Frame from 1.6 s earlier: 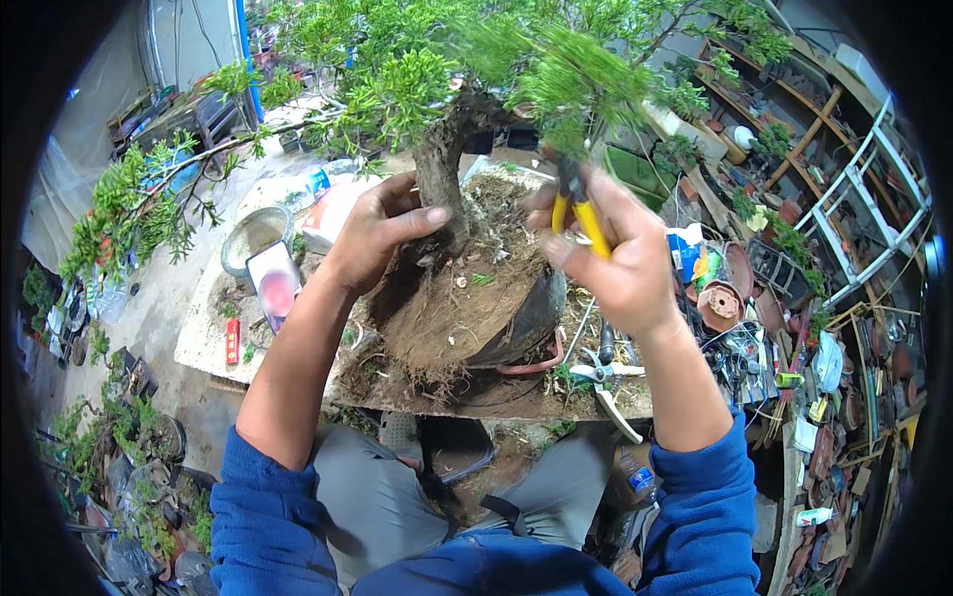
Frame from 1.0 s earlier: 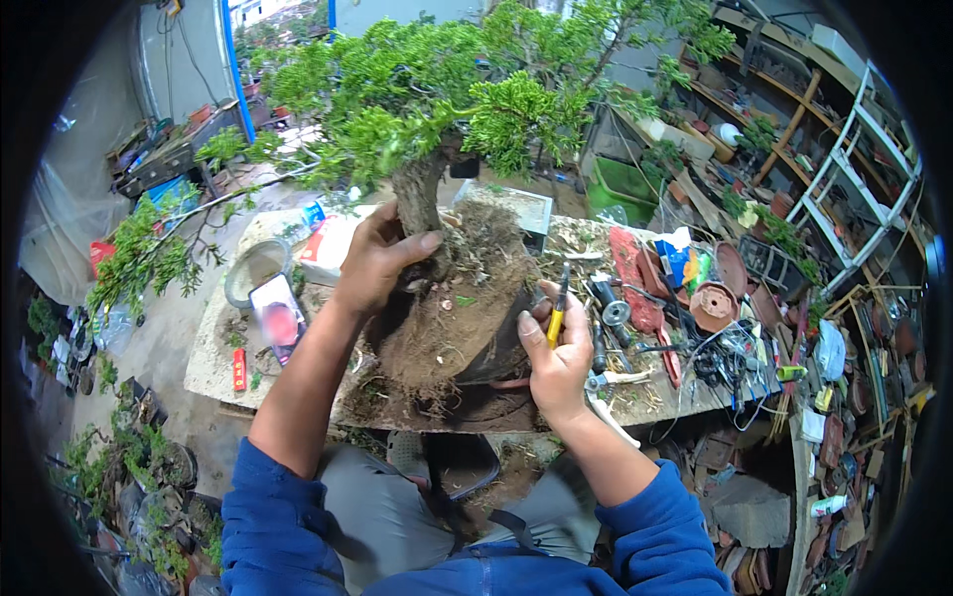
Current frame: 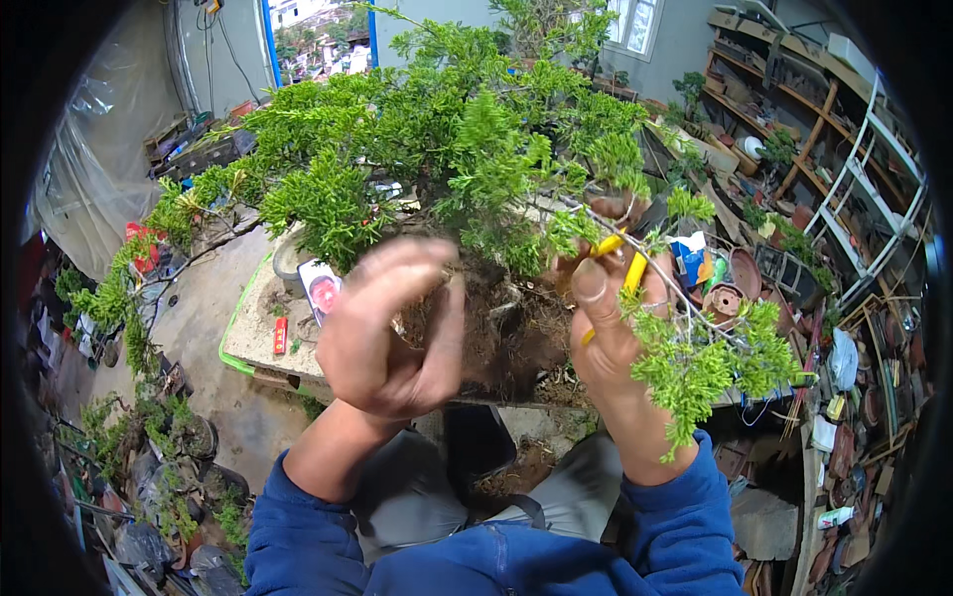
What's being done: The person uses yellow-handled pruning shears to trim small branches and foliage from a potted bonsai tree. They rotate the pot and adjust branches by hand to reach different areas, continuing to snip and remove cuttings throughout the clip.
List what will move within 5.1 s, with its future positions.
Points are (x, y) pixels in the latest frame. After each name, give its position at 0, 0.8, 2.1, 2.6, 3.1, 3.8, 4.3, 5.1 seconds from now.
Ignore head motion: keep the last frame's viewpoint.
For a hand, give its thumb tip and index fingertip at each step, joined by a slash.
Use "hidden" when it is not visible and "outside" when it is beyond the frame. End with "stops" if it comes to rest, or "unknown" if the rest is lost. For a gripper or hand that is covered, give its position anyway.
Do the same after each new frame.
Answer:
potted bonsai tree: (454, 223) (489, 204) (460, 263) (459, 195) (473, 184) (462, 186) (459, 189) (458, 193)
yellow-handled pruning shears: (625, 261) (643, 224) (518, 303) (679, 274) (669, 215) (578, 209) (572, 213) (650, 214)
left hand: (458, 281)/(435, 254) (434, 219)/(467, 173) (524, 165)/(583, 122) (589, 335)/(628, 294) (560, 349)/(584, 318) (561, 353)/(580, 326) (563, 351)/(586, 323) (585, 363)/(611, 331)
right hand: (589, 271)/(608, 211) (681, 201)/(644, 155) (485, 335)/(485, 323) (656, 285)/(653, 251) (677, 231)/(650, 170) (634, 230)/(583, 180) (624, 233)/(584, 179) (607, 248)/(624, 204)

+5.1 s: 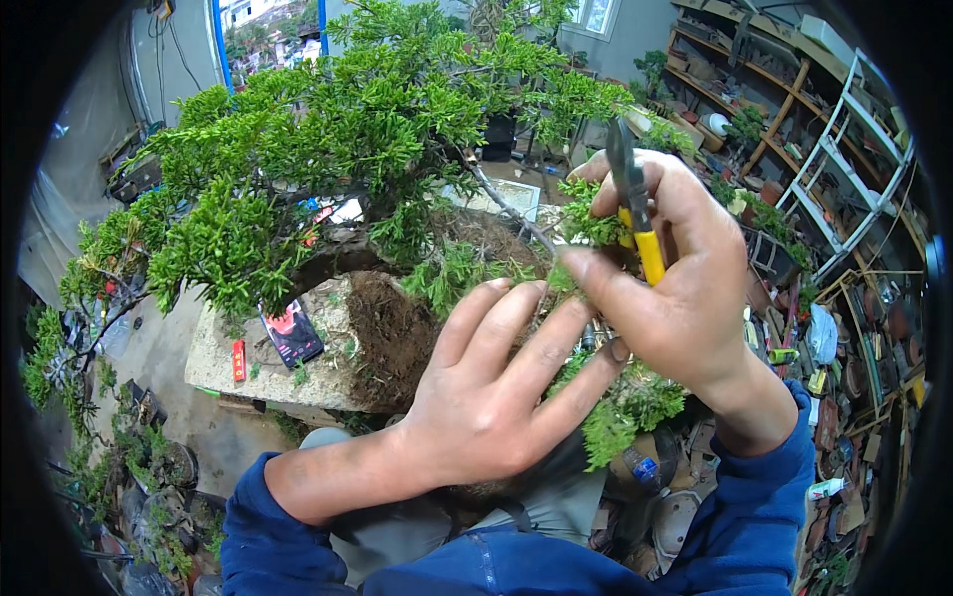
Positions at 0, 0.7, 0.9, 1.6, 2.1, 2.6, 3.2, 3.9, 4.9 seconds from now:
potted bonsai tree: (405, 201) (383, 213) (380, 219) (395, 279) (371, 283) (387, 261) (386, 267) (381, 277) (394, 217)
yellow-handled pruning shears: (637, 216) (581, 304) (547, 305) (633, 287) (530, 331) (565, 280) (485, 312) (572, 246) (514, 309)
left hand: (565, 386)/(593, 349) (492, 353)/(488, 323) (486, 396)/(496, 362) (442, 146)/(429, 141) (411, 149)/(420, 149) (391, 140)/(399, 115) (394, 165)/(414, 135) (407, 162)/(420, 151) (343, 244)/(367, 216)
right hand: (586, 256)/(608, 206) (556, 329)/(553, 305) (530, 309)/(512, 224) (587, 326)/(582, 165) (504, 370)/(480, 309) (577, 244)/(514, 247) (492, 393)/(455, 247) (592, 328)/(513, 152) (505, 376)/(467, 269)

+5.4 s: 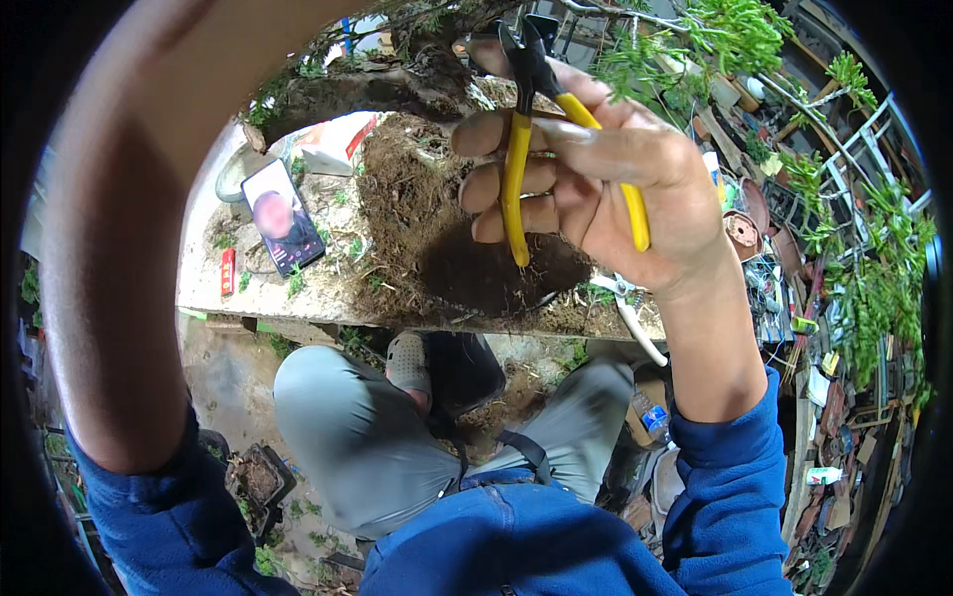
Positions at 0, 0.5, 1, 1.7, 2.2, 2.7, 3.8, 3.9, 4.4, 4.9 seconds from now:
potted bonsai tree: (432, 89) (431, 92) (423, 77) (446, 91) (421, 93) (425, 89) (434, 72) (434, 72) (486, 52) (427, 93)
yellow-handled pruning shears: (548, 122) (580, 143) (528, 109) (588, 84) (551, 111) (558, 105) (561, 118) (561, 109) (602, 94) (548, 110)
left hand: (409, 41)/outside (400, 46)/outside (402, 46)/outside (392, 36)/outside outside outside (425, 326)/(441, 280) (436, 307)/(452, 253) outside (435, 10)/outside
right hand: (571, 136)/(482, 64) (617, 84)/(519, 49) (564, 89)/(466, 47) (669, 92)/(538, 40) (609, 95)/(486, 62) (612, 66)/(539, 45) (549, 174)/(536, 85) (549, 165)/(540, 63) (572, 142)/(559, 67) (517, 153)/(508, 136)

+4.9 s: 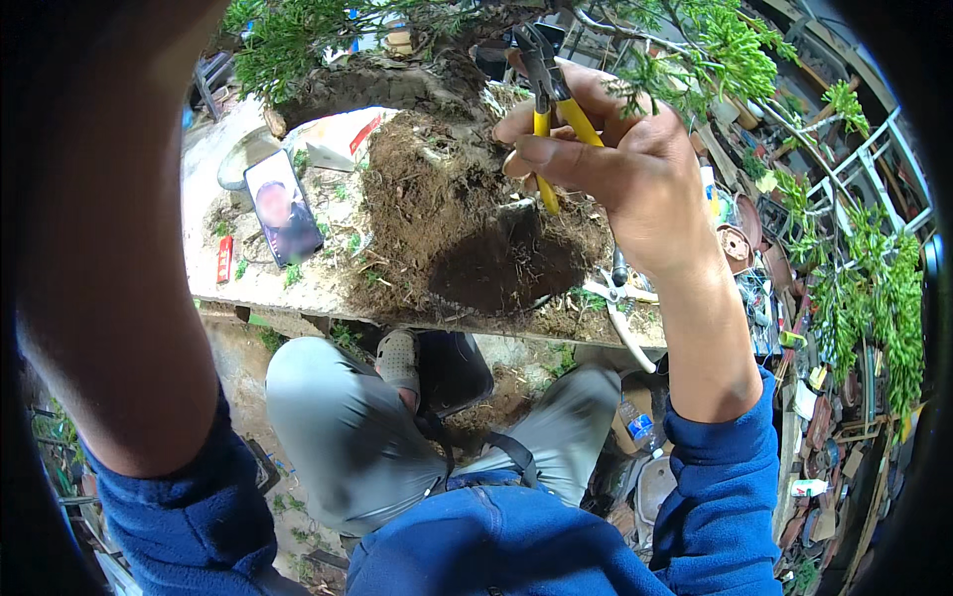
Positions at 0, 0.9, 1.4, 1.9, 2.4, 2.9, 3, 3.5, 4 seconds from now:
potted bonsai tree: (444, 92) (434, 92) (445, 101) (469, 95) (426, 70) (422, 83) (422, 82) (438, 73) (383, 31)
yellow-handled pruning shears: (555, 116) (541, 135) (544, 123) (535, 98) (546, 117) (543, 96) (545, 93) (550, 114) (518, 140)
left hand: (462, 14)/outside (398, 41)/outside (437, 70)/(439, 57) (448, 68)/(445, 66) (459, 129)/(459, 127) (358, 91)/(373, 36) (354, 76)/(361, 38) (358, 100)/(359, 80) (408, 77)/(433, 75)
right hand: (523, 156)/(516, 139) (532, 156)/(491, 86) (529, 168)/(528, 98) (541, 120)/(521, 49) (559, 146)/(530, 66) (518, 149)/(532, 10) (515, 148)/(530, 6) (518, 169)/(536, 22) (520, 169)/(482, 39)

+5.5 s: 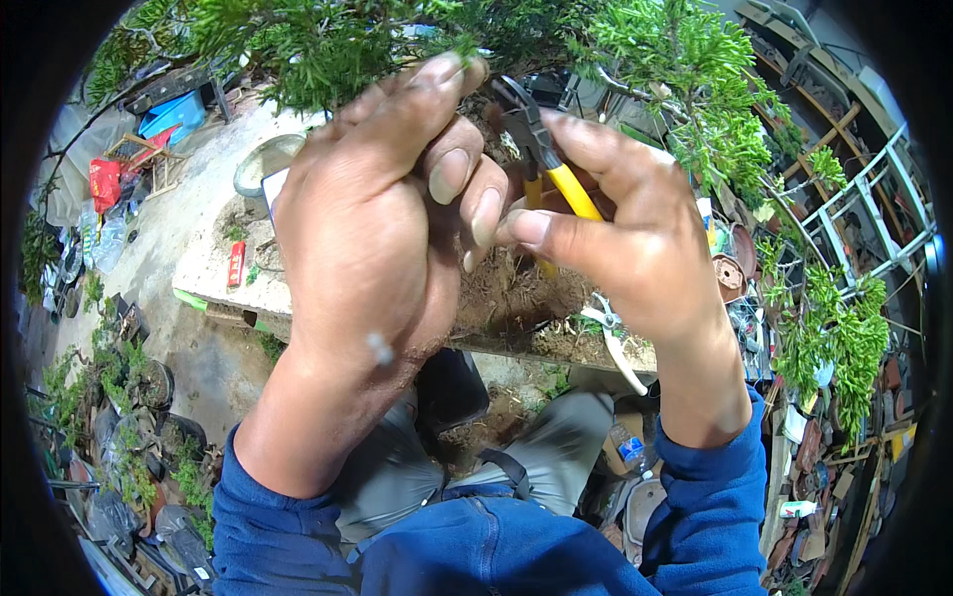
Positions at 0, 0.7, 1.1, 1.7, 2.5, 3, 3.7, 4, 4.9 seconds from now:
potted bonsai tree: (476, 104) (455, 111) (459, 113) (520, 246) (462, 219) (441, 117) (438, 113) (439, 117) (430, 117)
yellow-handled pruning shears: (546, 164) (551, 162) (565, 167) (581, 131) (555, 169) (541, 184) (505, 132) (508, 134) (502, 129)
left hand: (422, 67)/(482, 69) (404, 13)/(452, 20) (405, 44)/(443, 47) (503, 59)/(501, 36) (462, 32)/(465, 18) (277, 120)/(286, 87) (358, 112)/(328, 93) (334, 86)/(317, 105) (308, 106)/(344, 65)
right hand: (525, 218)/(511, 127) (586, 94)/(483, 103) (576, 97)/(477, 96) (551, 172)/(548, 134) (572, 161)/(503, 137) (533, 197)/(496, 159) (481, 145)/(512, 102) (482, 138)/(514, 110) (473, 139)/(498, 120)

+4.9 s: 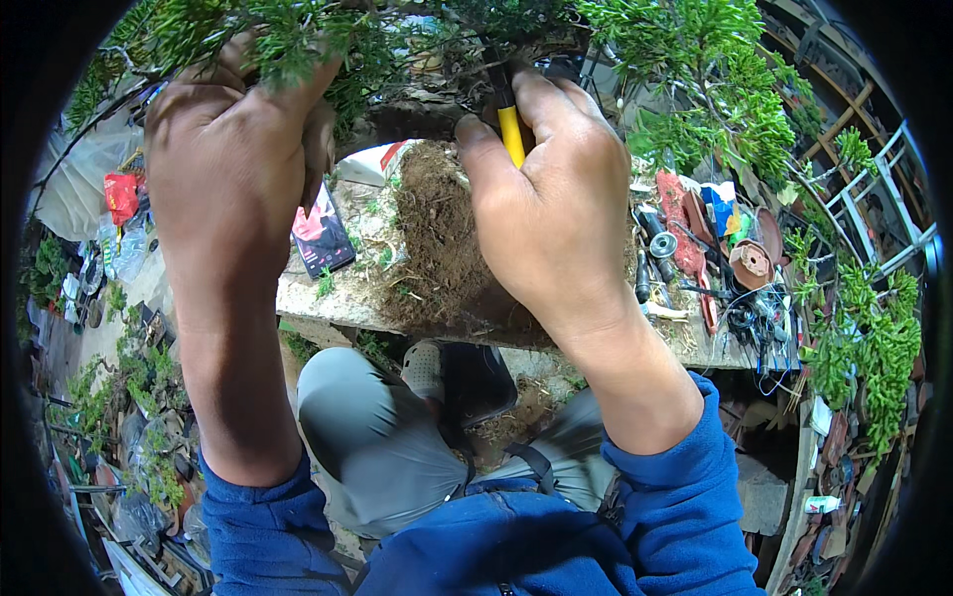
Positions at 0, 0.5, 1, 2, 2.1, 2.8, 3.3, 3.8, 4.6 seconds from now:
potted bonsai tree: (432, 112) (430, 115) (496, 40) (479, 51) (477, 54) (483, 53) (488, 51) (495, 49) (489, 101)
yellow-handled pruning shears: (508, 119) (512, 140) (562, 175) (452, 143) (453, 149) (465, 141) (454, 135) (485, 147) (605, 119)
left hand: (305, 112)/(337, 67) (279, 107)/(289, 110) (422, 168)/(456, 108) (296, 60)/(276, 30) (296, 57)/(276, 28) (292, 62)/(275, 30) (300, 58)/(279, 27) (295, 58)/(285, 18) (422, 15)/(411, 1)
right hand: (478, 131)/(503, 110) (496, 161)/(509, 110) (534, 218)/(529, 154) (501, 79)/(373, 77) (504, 82)/(375, 84) (497, 87)/(425, 89) (495, 71)/(383, 72) (479, 92)/(439, 88) (583, 158)/(579, 60)

